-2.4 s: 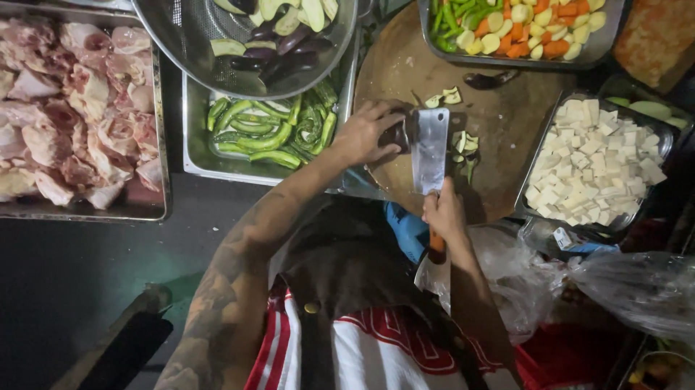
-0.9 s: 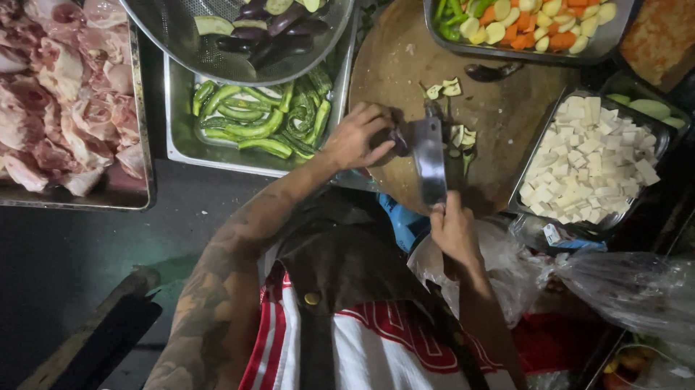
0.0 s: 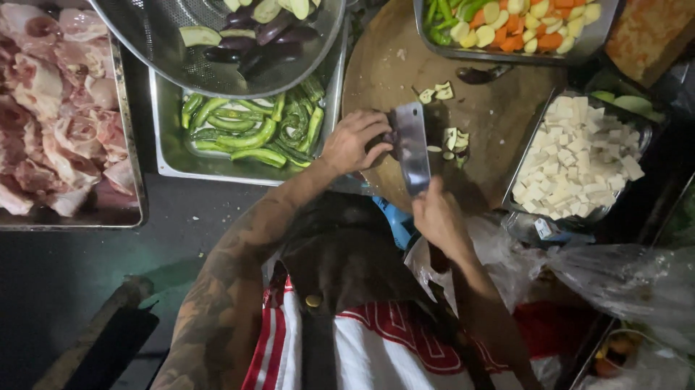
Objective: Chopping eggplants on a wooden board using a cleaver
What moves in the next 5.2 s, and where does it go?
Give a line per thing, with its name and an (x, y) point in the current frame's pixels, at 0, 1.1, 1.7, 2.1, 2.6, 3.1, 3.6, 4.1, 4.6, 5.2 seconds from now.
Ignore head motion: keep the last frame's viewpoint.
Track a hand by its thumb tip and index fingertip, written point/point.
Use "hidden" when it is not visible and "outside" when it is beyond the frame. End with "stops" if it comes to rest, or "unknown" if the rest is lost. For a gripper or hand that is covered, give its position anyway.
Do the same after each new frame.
steel cleaver with wooden handle: (414, 165) (406, 160) (442, 164) (416, 185) (401, 183) (451, 206) (444, 214) (417, 159) (439, 178) (356, 350)
short purple eggplant: (384, 136) (385, 142) (382, 139) (371, 146) (271, 40) hidden hidden hidden hidden hidden
pile of eggplant stems and scraps: (448, 125) (448, 125) (448, 125) (448, 125) (448, 125) (448, 125) (448, 125) (447, 137) (459, 165) (375, 362)
thin shriveled dark eggplant: (481, 75) (481, 75) (481, 75) (481, 75) (481, 75) (460, 107) (436, 141) (455, 113) (470, 150) hidden
left hand: (393, 146)/(391, 131) (387, 141)/(388, 133) (374, 150)/(383, 119) (371, 153)/(380, 135) (296, 63)/(273, 24) (478, 98)/(493, 74) (445, 128)/(474, 79) (438, 168)/(470, 127) (446, 201)/(486, 170) (360, 373)/(389, 360)
right hand: (418, 203)/(427, 187) (405, 195)/(418, 176) (429, 195)/(434, 193) (420, 214)/(420, 214) (415, 211)/(418, 215) (446, 235)/(446, 235) (431, 236)/(444, 229) (391, 168)/(394, 165) (404, 196)/(412, 194) (324, 368)/(328, 359)

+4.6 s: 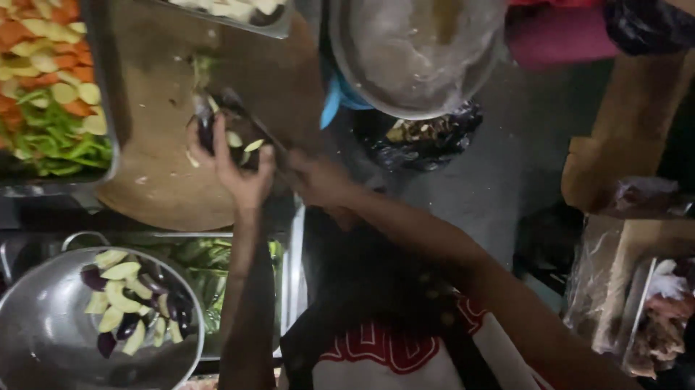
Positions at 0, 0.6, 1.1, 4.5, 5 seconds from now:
steel cleaver with wooden handle: (261, 135) (493, 196) hidden hidden hidden
pile of eggplant stems and scraps: (230, 132) (494, 190) hidden hidden hidden
left hand: (273, 146)/(218, 114) (512, 207)/(500, 175) (434, 194)/(422, 174) unknown
right hand: (285, 176)/(284, 164) (500, 239)/(493, 230) (509, 201)/(505, 200) outside unknown

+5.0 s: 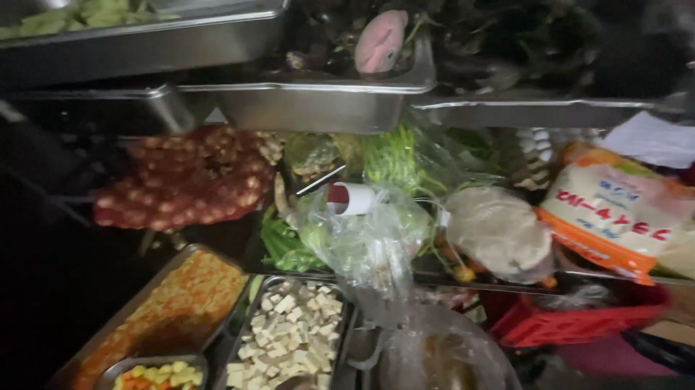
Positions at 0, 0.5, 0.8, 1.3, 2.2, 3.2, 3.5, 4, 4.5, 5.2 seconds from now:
steel tray of whole eggplants: (543, 63) (543, 63) (539, 63) (524, 84) (504, 85) (481, 86) (492, 88) (504, 101) (507, 89) (496, 98)

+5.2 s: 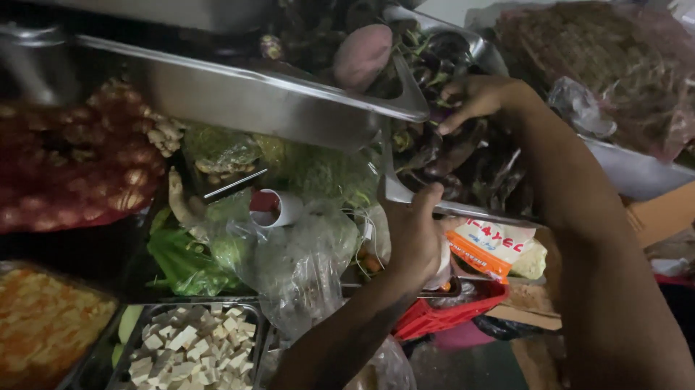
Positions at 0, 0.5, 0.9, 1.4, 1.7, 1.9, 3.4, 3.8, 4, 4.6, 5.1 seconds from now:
left hand: (437, 180)/(410, 171) (441, 187)/(400, 167) (439, 189)/(398, 168) (441, 189)/(397, 166) (440, 190)/(397, 168) (443, 191)/(399, 169) (438, 322)/(427, 300) outside outside outside outside
right hand: (435, 132)/(442, 108) (503, 75)/(486, 49) (462, 110)/(460, 76) (443, 101)/(431, 67) (433, 107)/(415, 64) (437, 110)/(418, 81) (505, 263)/(487, 251) outside outside outside outside

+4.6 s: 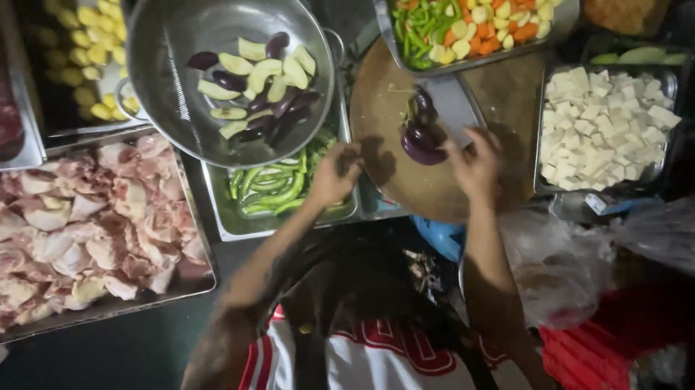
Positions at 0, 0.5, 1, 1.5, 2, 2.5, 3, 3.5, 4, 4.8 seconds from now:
steel cleaver with wooden handle: (460, 117) (477, 146) (473, 186) (457, 178) (415, 154) (454, 175) (449, 190) (433, 189) (416, 169) (443, 188)
long purple eggplant: (421, 153) (416, 142) (419, 164) (407, 169) (406, 167) (392, 170) (403, 167) (401, 172) (404, 170) (397, 165)
left hand: (361, 163)/(359, 148) (434, 152)/(407, 122) (408, 182)/(408, 147) (407, 181)/(400, 165) (406, 179)/(401, 162) (399, 173)/(393, 146) (403, 178)/(397, 159) (407, 180)/(404, 165) (405, 181)/(402, 161) (406, 167)/(395, 147)
right hand: (442, 144)/(463, 129) (477, 196)/(493, 176) (485, 216)/(483, 217) (475, 210)/(476, 208) (428, 193)/(435, 174) (459, 206)/(462, 202) (461, 223)/(464, 219) (450, 221)/(455, 206) (426, 201)/(437, 183) (452, 217)/(460, 203)

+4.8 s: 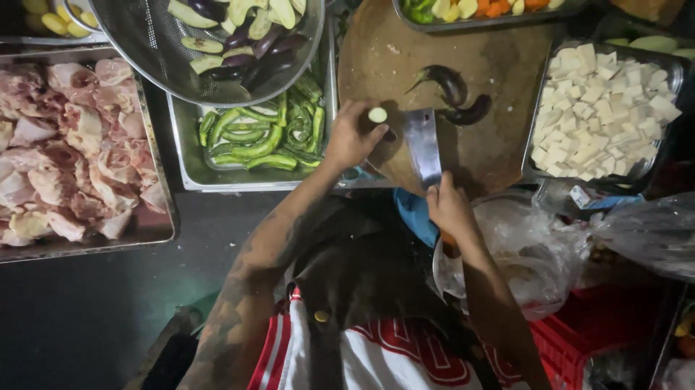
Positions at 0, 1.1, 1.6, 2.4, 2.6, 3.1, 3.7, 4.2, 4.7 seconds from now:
steel cleaver with wooden handle: (426, 160) (405, 143) (392, 141) (461, 168) (472, 185) (490, 203) (419, 203) (428, 165) (403, 150)
long purple eggplant: (379, 122) (370, 134) (366, 134) (378, 129) (289, 61) hidden hidden hidden hidden
plump curved eggplant with long stem: (448, 82) (448, 82) (448, 82) (448, 82) (448, 82) (449, 79) (413, 60) (360, 104) (361, 132)
left hand: (387, 126)/(378, 102) (375, 127)/(371, 114) (373, 131)/(368, 119) (383, 126)/(394, 106) (305, 79)/(307, 48) (443, 126)/(442, 78) (416, 82)/(427, 52) (376, 107)/(363, 84) (365, 143)/(355, 122)
right hand: (431, 189)/(441, 177) (418, 174)/(425, 165) (399, 177)/(411, 159) (452, 206)/(455, 192) (458, 220)/(463, 211) (469, 230)/(471, 225) (417, 230)/(427, 222) (425, 193)/(430, 185) (410, 183)/(415, 171)

